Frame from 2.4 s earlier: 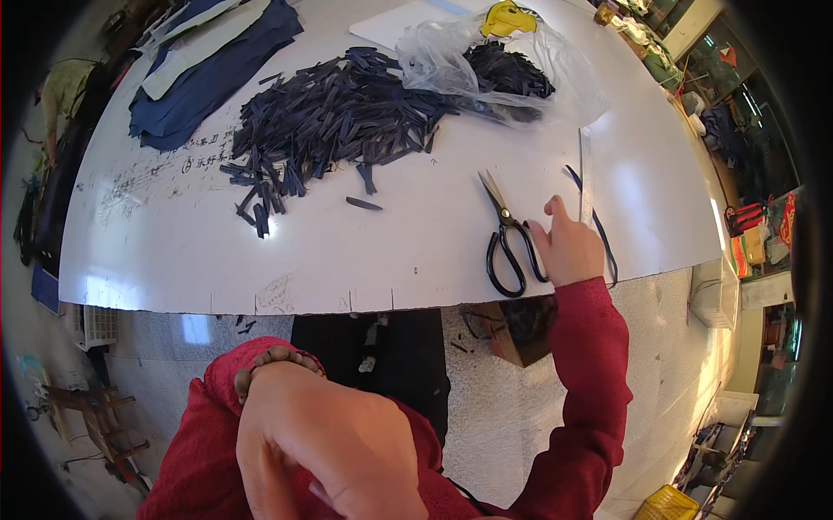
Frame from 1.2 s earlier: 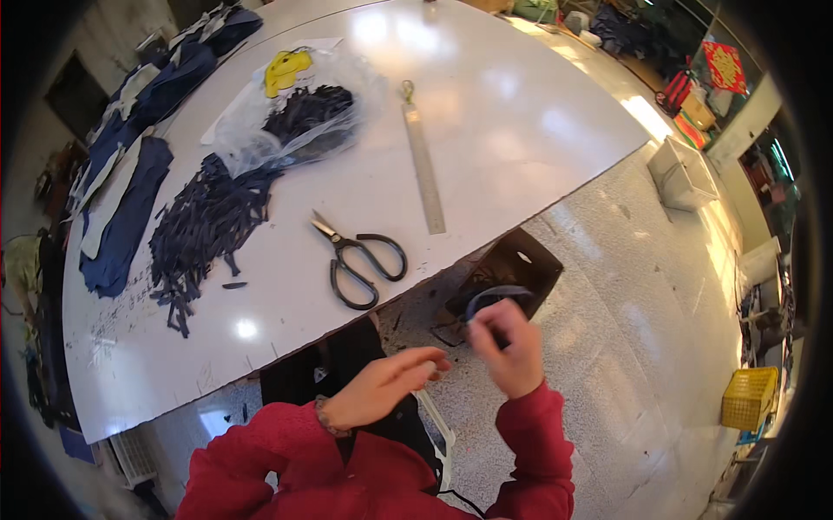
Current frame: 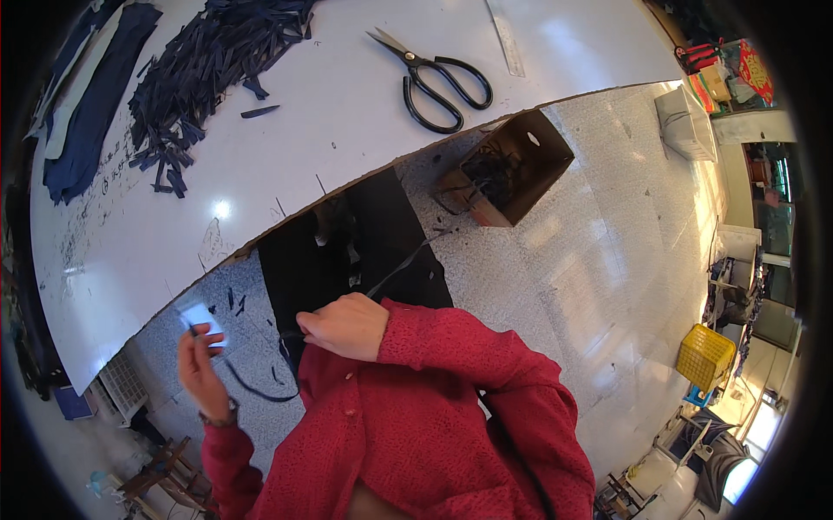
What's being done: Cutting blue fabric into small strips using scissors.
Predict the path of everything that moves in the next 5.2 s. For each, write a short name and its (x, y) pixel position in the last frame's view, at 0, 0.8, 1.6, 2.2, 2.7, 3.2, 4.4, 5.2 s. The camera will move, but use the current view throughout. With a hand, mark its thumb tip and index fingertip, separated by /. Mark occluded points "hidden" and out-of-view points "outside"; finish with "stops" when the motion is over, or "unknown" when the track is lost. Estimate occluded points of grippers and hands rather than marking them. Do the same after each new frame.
black-handled scissors: (424, 74) (424, 74) (424, 74) (424, 74) (424, 74) (424, 74) (393, 308) (400, 304)
long blue fabric strip: (284, 357) (289, 328) (326, 298) (273, 318) (312, 288) (320, 276) (334, 244) (339, 253)
left hand: (195, 342)/(205, 334) (258, 316)/(269, 320) (224, 319)/(227, 324) (224, 318)/(228, 322) (308, 298)/(317, 301) (320, 286)/(334, 290) (330, 250)/(343, 257) (342, 252)/(355, 262)
right hand: (311, 339)/(318, 326) (309, 332)/(317, 319) (430, 250)/(435, 244) (289, 309)/(291, 296) (325, 295)/(325, 291) (445, 140)/(448, 128) (417, 352)/(392, 311) (421, 329)/(398, 312)

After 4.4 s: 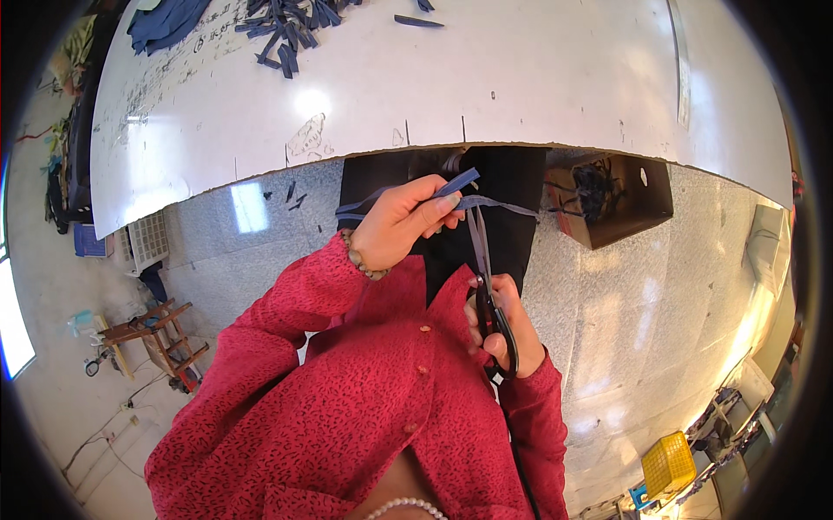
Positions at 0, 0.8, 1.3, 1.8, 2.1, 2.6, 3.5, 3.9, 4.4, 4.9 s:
black-handled scissors: (487, 291) (497, 293) (554, 243) (596, 60) stops
long blue fabric strip: (456, 195) (459, 207) (455, 214) (455, 210) (462, 210) (485, 205) (480, 210) (472, 208) (368, 239) (310, 258)
left hand: (447, 199)/(456, 212) (461, 208)/(467, 223) (456, 209)/(465, 224) (457, 208)/(468, 220) (461, 205)/(470, 214) (473, 211)/(478, 224) (473, 222)/(478, 213) (470, 212)/(471, 211) (302, 189)/(310, 193) (213, 207)/(217, 212)
right hand: (490, 349)/(474, 286) (509, 331)/(482, 293) (536, 271)/(551, 234) (567, 173)/(580, 157) (470, 245)/(477, 240) (499, 225)/(488, 228) (485, 223)/(479, 226) (469, 229)/(466, 234) (397, 259)/(410, 257) (384, 277)/(396, 273)

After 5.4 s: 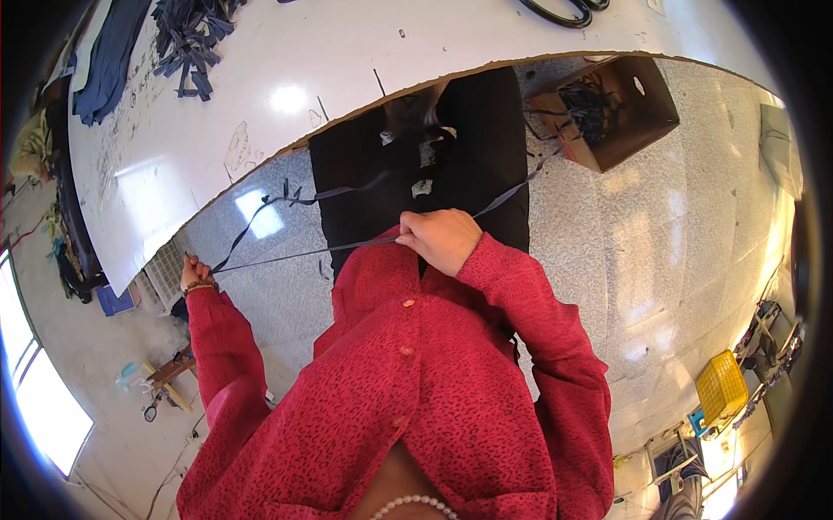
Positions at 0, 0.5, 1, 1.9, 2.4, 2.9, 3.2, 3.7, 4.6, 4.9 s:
black-handled scissors: (562, 8) (562, 8) (562, 8) outside (563, 75) (479, 252) (491, 244) (486, 253) (536, 4) outside
long blue fabric strip: (310, 252) (337, 222) (428, 212) (418, 165) (410, 153) (423, 154) (433, 165) (425, 170) (431, 172) (426, 159)
left hand: (183, 257)/(190, 262) (192, 239)/(197, 241) (427, 196)/(431, 201) (422, 175)/(424, 178) (413, 161)/(420, 162) (423, 161)/(430, 162) (440, 173)/(449, 162) (438, 178)/(431, 189) (435, 176)/(442, 180) (432, 161)/(443, 165)
right hand: (401, 240)/(413, 235) (451, 223)/(459, 223) (451, 214)/(458, 216) outside (562, 144)/(589, 73) (491, 306)/(470, 245) (500, 293)/(479, 243) (514, 307)/(477, 261) (553, 34)/(571, 2) (522, 94)/(524, 75)

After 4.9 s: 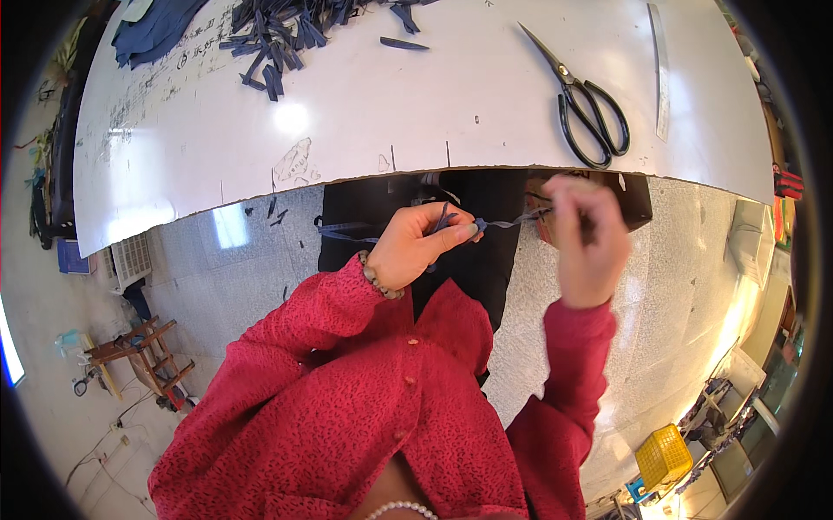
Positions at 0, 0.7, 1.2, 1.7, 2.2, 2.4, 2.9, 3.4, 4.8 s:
long blue fabric strip: (462, 225) (471, 235) (490, 219) (490, 222) (490, 221) (489, 220) (483, 222) (391, 249) (347, 248)
left hand: (468, 228)/(473, 233) (451, 215)/(462, 233) (470, 224)/(484, 222) (473, 230)/(479, 228) (478, 229)/(482, 219) (477, 228)/(479, 213) (473, 230)/(476, 219) (359, 226)/(362, 224) (237, 225)/(246, 224)
right hand: (555, 197)/(562, 184) (499, 243)/(502, 242) (529, 239)/(535, 236) (528, 239)/(540, 235) (489, 244)/(508, 240) (485, 246)/(504, 241) (481, 247)/(498, 240) (424, 266)/(434, 262) (433, 283)/(439, 282)

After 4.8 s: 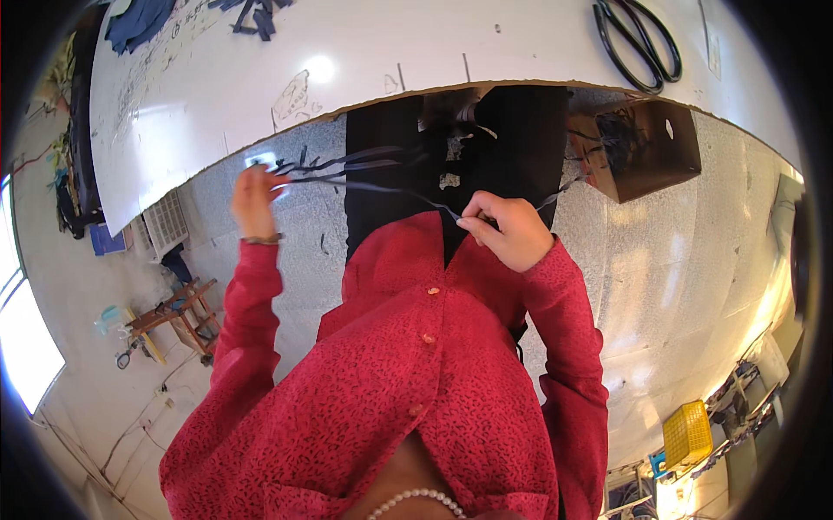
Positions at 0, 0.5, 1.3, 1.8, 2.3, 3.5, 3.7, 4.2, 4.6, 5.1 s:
black-handled scissors: (630, 30) (630, 30) (630, 30) (626, 20) (529, 250) (537, 269) (538, 267) (639, 47) (624, 3) (624, 3)
long blue fabric strip: (367, 187) (453, 207) (466, 176) (473, 155) (474, 142) (494, 181) (492, 177) (477, 171) (470, 165) (485, 159)
left hand: (251, 176)/(262, 173) (455, 180)/(455, 185) (464, 186)/(468, 195) (470, 165)/(476, 176) (472, 150)/(478, 156) (491, 200)/(523, 190) (493, 195)/(506, 198) (477, 183)/(486, 190) (468, 175)/(477, 182) (480, 163)/(493, 170)
right hand: (463, 222)/(470, 221) (473, 217)/(478, 217) (636, 95)/(643, 84) (649, 72)/(657, 25) (541, 304)/(524, 241) (561, 317)/(534, 270) (561, 319)/(534, 270) (642, 91)/(666, 59) (614, 91)/(620, 73) (489, 188)/(503, 183)

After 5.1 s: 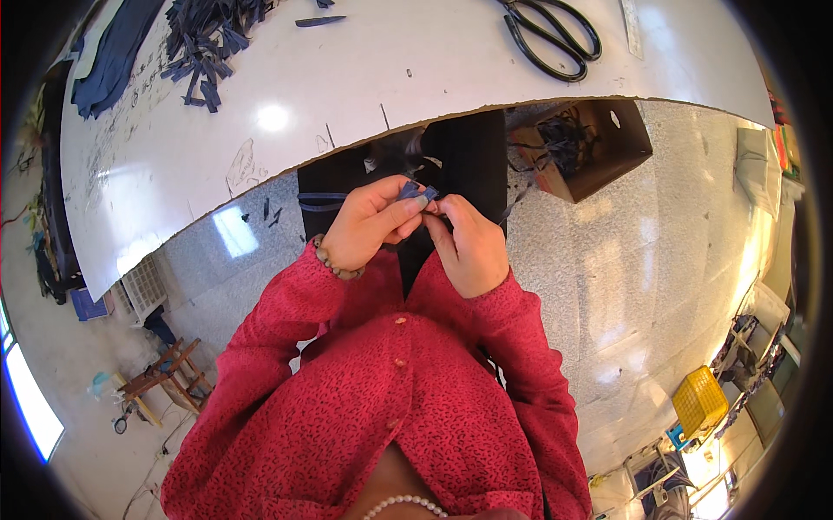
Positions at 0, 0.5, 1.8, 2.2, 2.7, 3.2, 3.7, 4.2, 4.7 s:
long blue fabric strip: (420, 195) (441, 190) (436, 188) (443, 196) (408, 201) (307, 249) (270, 283) (350, 241) (328, 251)
left hand: (416, 200)/(430, 204) (428, 191)/(442, 198) (428, 188)/(454, 189) (436, 202)/(459, 202) (396, 190)/(420, 193) (218, 226)/(226, 221) (147, 270)/(150, 275) (345, 235)/(355, 243) (289, 220)/(299, 227)
right hand: (429, 221)/(440, 214) (454, 205)/(451, 210) (440, 209)/(431, 213) (444, 209)/(437, 214) (415, 222)/(419, 221) (383, 266)/(393, 261) (397, 276)/(408, 269) (353, 272)/(365, 263) (379, 263)/(390, 259)

